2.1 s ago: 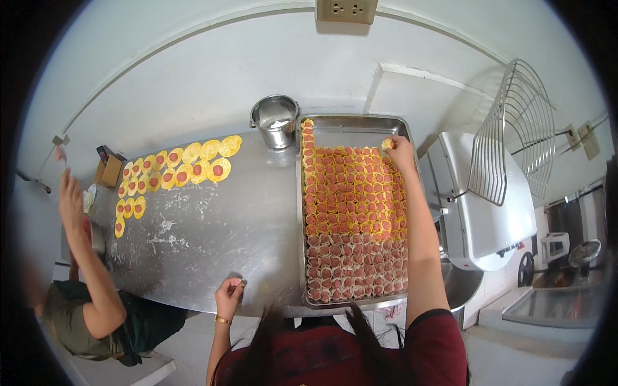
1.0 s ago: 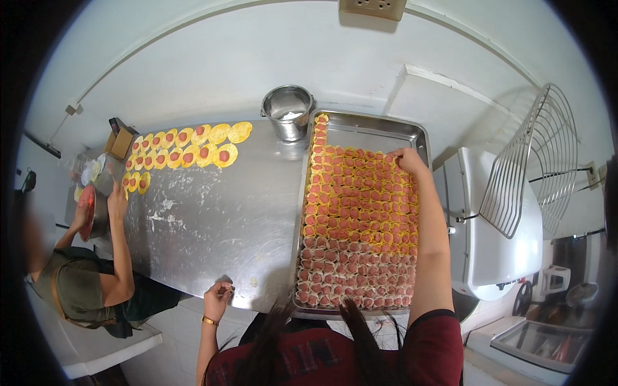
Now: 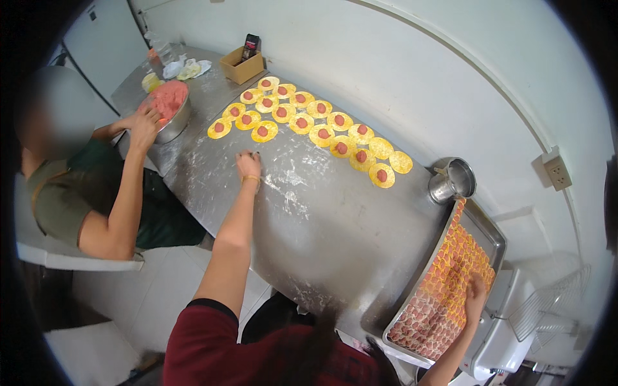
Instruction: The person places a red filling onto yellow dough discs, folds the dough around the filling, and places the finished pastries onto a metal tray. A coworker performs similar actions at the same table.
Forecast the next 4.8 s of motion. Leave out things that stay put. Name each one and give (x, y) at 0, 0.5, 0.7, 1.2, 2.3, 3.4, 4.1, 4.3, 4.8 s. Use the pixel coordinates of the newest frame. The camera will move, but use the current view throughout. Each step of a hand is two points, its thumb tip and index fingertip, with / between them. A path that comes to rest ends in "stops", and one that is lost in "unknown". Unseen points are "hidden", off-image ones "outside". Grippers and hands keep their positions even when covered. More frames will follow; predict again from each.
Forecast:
yellow dough wrapper with red filling: (264, 131) (264, 125) (297, 143) (378, 273) (386, 276) (376, 293) (373, 296) stops
left hand: (255, 154)/(250, 152) (262, 119)/(268, 118) (292, 140)/(302, 138) (376, 267)/(381, 267) (389, 281)/(389, 276) (378, 298)/(384, 291) stops
right hand: (470, 287)/(473, 273) (437, 305)/(441, 293) (413, 289)/(417, 278) (395, 284)/(392, 280) (395, 292)/(402, 284) (388, 305)/(394, 295) (386, 308)/(390, 299) (384, 305)/(389, 295) (386, 304)/(390, 294)

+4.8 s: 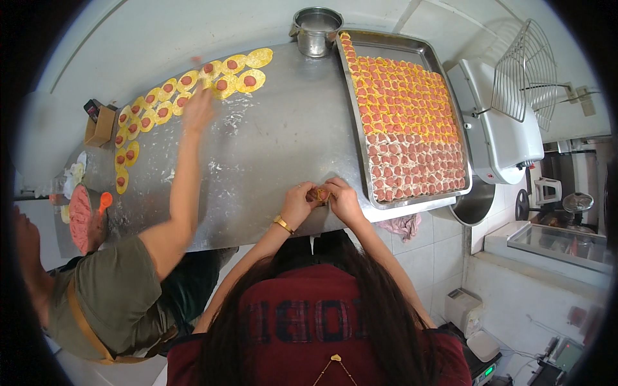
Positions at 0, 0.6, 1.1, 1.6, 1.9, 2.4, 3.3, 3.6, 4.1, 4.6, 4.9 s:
yellow dough wrapper with red filling: (321, 194) (325, 194) (326, 192) (328, 186) (324, 183) (320, 182) (311, 199) (300, 206) (312, 178) (448, 84) (458, 62)
yellow dough wrapper with red filling: (122, 180) (122, 180) (122, 180) (122, 180) (122, 180) (122, 180) (122, 180) (122, 180) (120, 184) (175, 187) (266, 201)
left hand: (320, 199)/(316, 189) (320, 200)/(316, 191) (322, 199)/(318, 189) (322, 192)/(319, 182) (319, 190)/(318, 179) (316, 186)/(316, 175) (255, 184)/(251, 177) (130, 197)/(129, 201) (116, 186)/(121, 188) (164, 195)/(169, 183) (259, 204)/(268, 192)
right hand: (332, 195)/(324, 183) (334, 198)/(326, 187) (334, 193)/(327, 183) (332, 186)/(328, 176) (329, 186)/(325, 172) (328, 186)/(327, 172) (314, 200)/(305, 182) (305, 209)/(296, 195) (319, 186)/(313, 173) (447, 89)/(447, 78) (457, 65)/(456, 58)

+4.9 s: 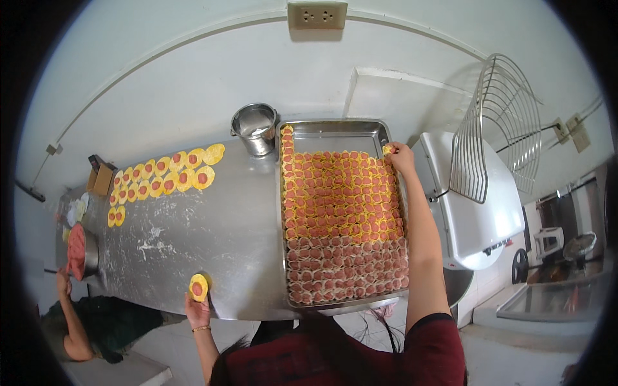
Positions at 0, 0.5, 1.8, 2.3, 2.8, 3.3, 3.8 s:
yellow dough wrapper with red filling: (388, 151) (374, 149) (372, 166) (375, 166) (375, 159) hidden hidden
yellow dough wrapper with red filling: (198, 288) (220, 301) (239, 314) (233, 316) (232, 310) (232, 293) (231, 279)
left hand: (183, 292)/(192, 285) (206, 304)/(217, 296) (223, 319)/(232, 311) (218, 321)/(227, 312) (215, 317)/(226, 308) (211, 295)/(222, 288) (206, 287)/(213, 279)
right hand: (385, 155)/(387, 145) (376, 153)/(371, 147) (373, 167)/(368, 163) (375, 166)/(367, 165) (373, 158)/(369, 160) (357, 155)/(355, 143) (230, 283)/(229, 280)

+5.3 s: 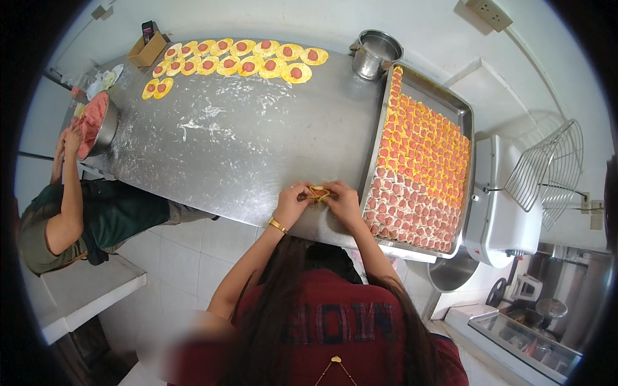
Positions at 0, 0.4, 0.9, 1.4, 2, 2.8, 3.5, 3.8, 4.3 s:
yellow dough wrapper with red filling: (318, 194) (323, 197) (324, 198) (324, 194) (327, 190) (325, 189) (444, 138) (488, 124) (476, 121)
left hand: (311, 198)/(310, 193) (319, 201)/(316, 191) (323, 204)/(318, 195) (324, 198)/(320, 191) (324, 193)/(320, 184) (317, 193)/(319, 184) (319, 194)/(317, 186) (335, 195)/(331, 187) (343, 192)/(339, 186)
right hand: (326, 197)/(324, 184) (333, 198)/(329, 188) (336, 198)/(328, 190) (332, 198)/(326, 190) (336, 195)/(331, 182) (329, 193)/(328, 180) (443, 143)/(445, 133) (487, 126)/(487, 119) (478, 125)/(475, 121)

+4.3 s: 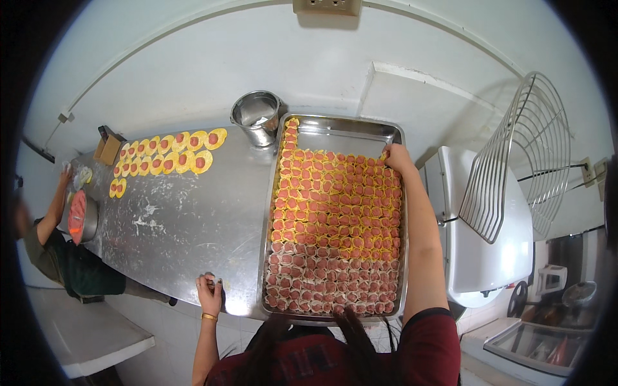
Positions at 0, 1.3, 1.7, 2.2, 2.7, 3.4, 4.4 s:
left hand: (218, 284)/(212, 279) (221, 281)/(214, 278) (224, 284)/(216, 281) (220, 283)/(213, 280) (209, 292)/(202, 287) (139, 231)/(141, 231) (99, 202)/(100, 201)
right hand: (389, 158)/(385, 154) (400, 155)/(391, 151) (401, 159)/(392, 154) (391, 156)/(390, 152) (382, 163)/(385, 162) (229, 244)/(221, 239) (188, 263)/(184, 257)

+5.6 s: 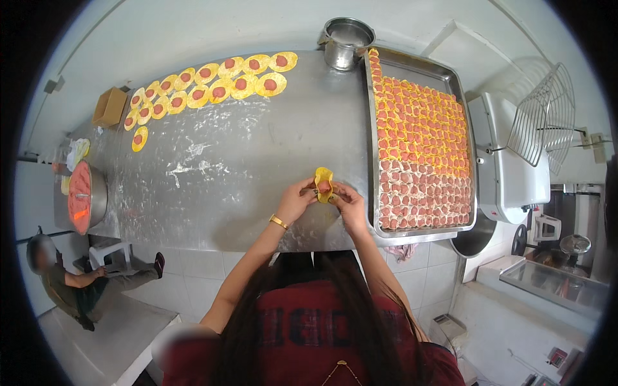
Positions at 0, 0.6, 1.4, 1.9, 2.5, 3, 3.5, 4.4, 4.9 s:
yellow dough wrapper with red filling: (324, 185) (328, 186) (332, 200) (331, 201) (328, 201) (328, 202) (321, 197) (336, 201) (336, 201)
left hand: (313, 189)/(317, 180) (315, 195)/(314, 189) (324, 208)/(321, 196) (325, 207)/(322, 197) (327, 206)/(320, 197) (321, 204)/(320, 196) (313, 189)/(320, 189) (304, 213)/(301, 202) (342, 203)/(339, 192)
right hand: (334, 193)/(332, 184) (336, 197)/(335, 189) (338, 203)/(332, 194) (337, 205)/(331, 197) (336, 203)/(329, 194) (334, 207)/(330, 191) (317, 202)/(315, 191) (396, 154)/(395, 137) (438, 73)/(431, 69)

